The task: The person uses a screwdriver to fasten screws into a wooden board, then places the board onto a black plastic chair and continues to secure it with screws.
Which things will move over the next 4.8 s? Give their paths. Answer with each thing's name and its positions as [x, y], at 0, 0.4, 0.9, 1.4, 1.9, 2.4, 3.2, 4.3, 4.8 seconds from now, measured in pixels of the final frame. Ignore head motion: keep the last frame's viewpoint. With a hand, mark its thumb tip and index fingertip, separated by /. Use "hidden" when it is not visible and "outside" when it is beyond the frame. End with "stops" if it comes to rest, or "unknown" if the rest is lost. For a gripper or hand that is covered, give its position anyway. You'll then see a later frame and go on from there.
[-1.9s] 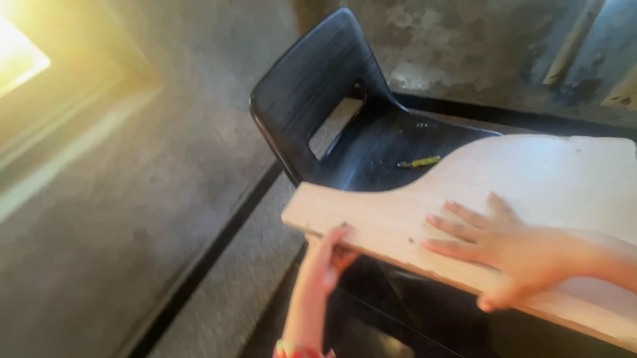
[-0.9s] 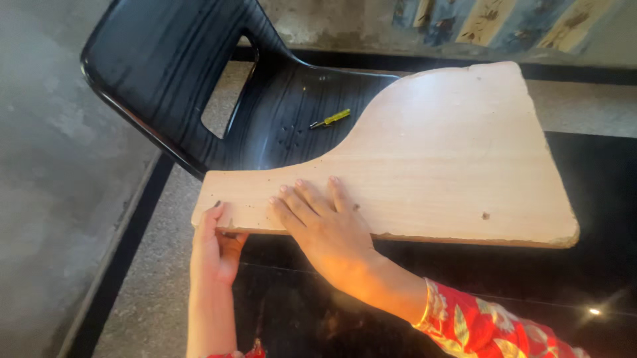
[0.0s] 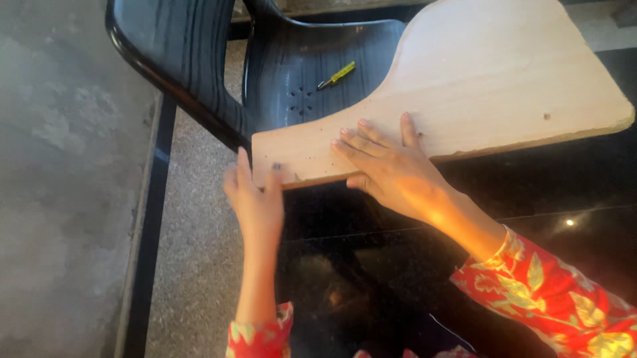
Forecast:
light wooden board: [458, 99] [471, 94] [507, 45] [483, 66] [470, 65] [488, 46] [495, 32] [521, 26] [513, 12]
left hand: [286, 171]/[252, 141] [375, 190]/[370, 133] [384, 150]/[390, 103] [444, 151]/[440, 94] [524, 143]/[476, 79] [548, 87]/[480, 61] [568, 56]/[495, 36] outside [487, 16]/[437, 32]
right hand: [354, 186]/[338, 148] [454, 170]/[418, 112] [497, 107]/[464, 75] [541, 135]/[502, 81] [539, 110]/[563, 45] [572, 82]/[604, 20] [555, 14]/outside outside outside

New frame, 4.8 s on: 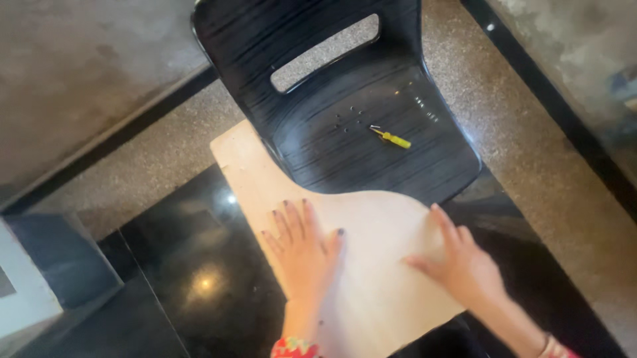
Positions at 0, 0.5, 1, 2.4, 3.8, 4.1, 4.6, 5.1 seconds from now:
light wooden board: [343, 254] [347, 232] [349, 223] [341, 224] [339, 276] stops
small metal screw: hidden hidden hidden hidden [296, 226] [282, 250] [277, 254] [273, 261]
left hand: [337, 235]/[300, 203] [342, 230]/[305, 199] [356, 225]/[316, 195] [354, 224]/[314, 196] [278, 249]/[262, 231] [279, 258]/[265, 230] stops
right hand: [409, 264]/[439, 209] [415, 152]/[409, 139] [375, 115]/[370, 112] [365, 120]/[366, 116] [301, 223]/[301, 216] [285, 243]/[285, 236] [283, 250]/[278, 244] [285, 260]/[274, 257]

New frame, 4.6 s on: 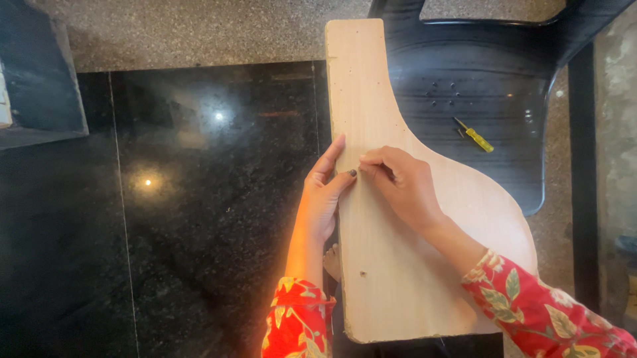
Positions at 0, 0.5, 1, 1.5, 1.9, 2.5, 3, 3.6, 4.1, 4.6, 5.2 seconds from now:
light wooden board: [403, 219] [404, 220] [404, 221] [406, 218] [404, 217] [419, 198] [410, 199] [398, 205] [393, 204] [395, 208] [399, 204]
yellow-handled screwdriver: [475, 136] [475, 136] [475, 136] [475, 136] [475, 136] [475, 136] [479, 117] [426, 125] [381, 145] [376, 154] [376, 156]
left hand: [352, 175]/[343, 137] [353, 175]/[344, 139] [353, 174]/[345, 139] [357, 171]/[360, 152] [356, 172]/[357, 158] [364, 170]/[366, 157] [358, 170]/[360, 160] [351, 177]/[354, 164] [352, 174]/[357, 165] [354, 174]/[360, 163] [356, 171]/[361, 159]
right hand: [369, 168]/[366, 159] [367, 178]/[361, 169] [365, 178]/[361, 169] [367, 172]/[363, 160] [376, 164]/[365, 157] [497, 126]/[498, 117] [489, 128]/[496, 124] [441, 114]/[426, 106] [390, 136]/[380, 131] [387, 152]/[375, 142] [398, 158]/[367, 152]

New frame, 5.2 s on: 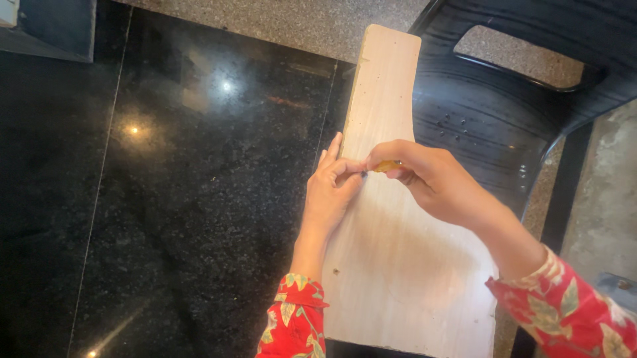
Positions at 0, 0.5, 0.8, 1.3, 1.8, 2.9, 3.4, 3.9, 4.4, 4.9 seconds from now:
yellow-handled screwdriver: [386, 165] [384, 166] [379, 158] [379, 151] [385, 162] [398, 153] [394, 164] [378, 165] [373, 159] [358, 168]
right hand: [405, 174]/[376, 159] [387, 179]/[366, 164] [365, 181]/[377, 148] [370, 165]/[377, 144] [385, 183]/[382, 160] [397, 154]/[408, 144] [391, 179]/[388, 164] [394, 178]/[382, 168] [373, 179]/[372, 149] [379, 181]/[360, 158]

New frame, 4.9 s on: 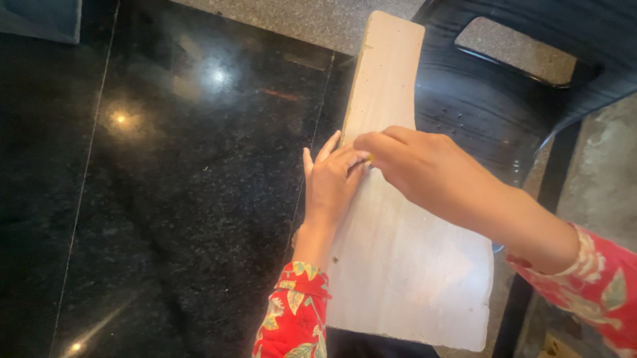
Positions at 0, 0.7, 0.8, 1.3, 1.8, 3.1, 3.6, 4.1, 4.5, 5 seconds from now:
yellow-handled screwdriver: [368, 157] [392, 147] [393, 147] [389, 149] [392, 148] hidden [373, 158] [381, 156] [388, 154] [396, 152]
left hand: [364, 166]/[368, 156] [347, 165]/[369, 146] [349, 160]/[367, 144] [368, 167]/[373, 156] [366, 167]/[370, 158] [366, 166]/[367, 158] [370, 165]/[370, 157] [369, 164]/[370, 154] stops
right hand: [383, 172]/[364, 148] [400, 157]/[390, 148] [401, 158]/[391, 147] [382, 166]/[380, 139] [390, 158]/[394, 143] [400, 180]/[377, 171] [380, 168]/[390, 157] [395, 169]/[377, 161] [395, 173]/[370, 156] [396, 160]/[395, 153]

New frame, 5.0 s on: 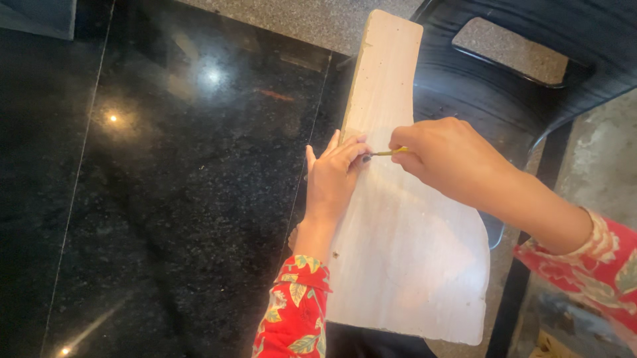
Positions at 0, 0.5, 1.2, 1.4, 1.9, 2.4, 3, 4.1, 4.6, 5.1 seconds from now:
light wooden board: [393, 209] [393, 210] [395, 202] [398, 202] [404, 204] [401, 206] [399, 207] [405, 205] [394, 200] [381, 194]
yellow-handled screwdriver: [396, 151] [383, 148] [368, 145] [385, 137] [406, 140] [398, 145] [382, 161] [382, 145] [405, 137] [406, 137]
small metal screw: [366, 156] [367, 155] [369, 153] [369, 153] [381, 153] [377, 154] hidden hidden hidden hidden
left hand: [364, 160]/[369, 154] [364, 161]/[370, 150] [346, 153]/[344, 123] [348, 152]/[342, 136] [361, 153]/[354, 142] [359, 153]/[351, 144] [358, 156]/[351, 143] [366, 168]/[348, 142] [367, 166]/[353, 137] [364, 165]/[354, 136]
right hand: [396, 159]/[395, 153] [407, 164]/[389, 160] [363, 155]/[365, 144] [374, 149]/[376, 144] [392, 150]/[395, 149] [385, 151]/[392, 151] [381, 166]/[384, 150] [378, 149]/[385, 145] [388, 140]/[398, 144] [389, 138]/[399, 146]

